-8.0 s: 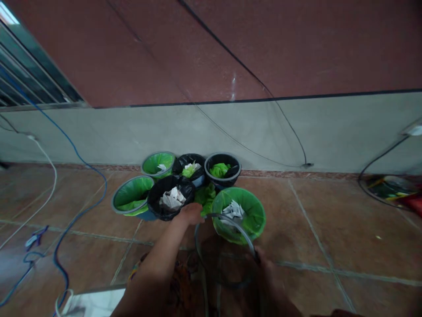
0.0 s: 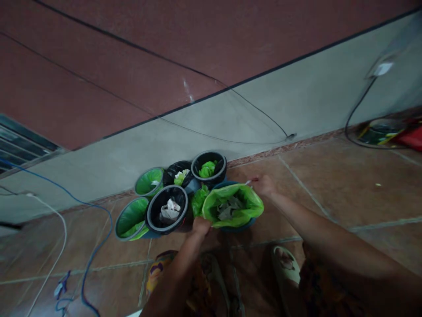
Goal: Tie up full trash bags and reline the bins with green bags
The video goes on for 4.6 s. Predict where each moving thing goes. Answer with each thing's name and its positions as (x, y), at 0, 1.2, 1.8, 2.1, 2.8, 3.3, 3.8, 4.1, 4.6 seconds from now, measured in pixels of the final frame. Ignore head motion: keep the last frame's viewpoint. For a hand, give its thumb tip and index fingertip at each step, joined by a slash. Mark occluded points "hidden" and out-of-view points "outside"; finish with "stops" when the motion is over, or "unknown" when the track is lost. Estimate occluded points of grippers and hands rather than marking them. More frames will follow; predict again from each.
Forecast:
green drawstring trash bag with paper: (232, 206) (232, 208) (231, 211) (228, 207) (223, 213) (225, 211) (229, 210) (229, 210) (229, 216)
left hand: (212, 223)/(210, 224) (232, 196)/(228, 190) (231, 198)/(233, 200) (220, 186)/(220, 182) (208, 181)/(209, 179) (210, 181)/(212, 176) (225, 194)/(229, 198) (218, 192)/(223, 196) (229, 197)/(234, 199)
right hand: (249, 184)/(247, 183) (228, 179)/(230, 177) (229, 171)/(232, 169) (235, 167)/(236, 165) (223, 202)/(224, 206) (214, 190)/(217, 195) (217, 181)/(219, 184) (244, 190)/(240, 182) (230, 202)/(234, 207)

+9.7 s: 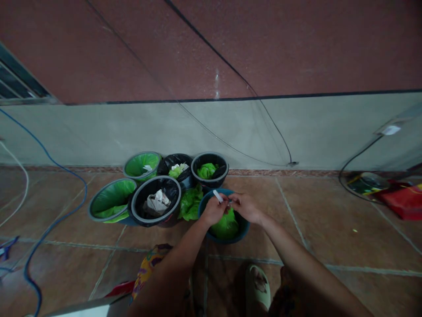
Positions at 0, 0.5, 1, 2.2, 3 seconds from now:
left hand: (230, 202)/(229, 204) (230, 204)/(228, 203) (226, 205)/(228, 204) (227, 203)/(227, 205) (220, 204)/(221, 207)
right hand: (232, 204)/(226, 204) (230, 207)/(229, 210) (231, 207)/(229, 207) (231, 199)/(230, 204) (237, 202)/(235, 206)

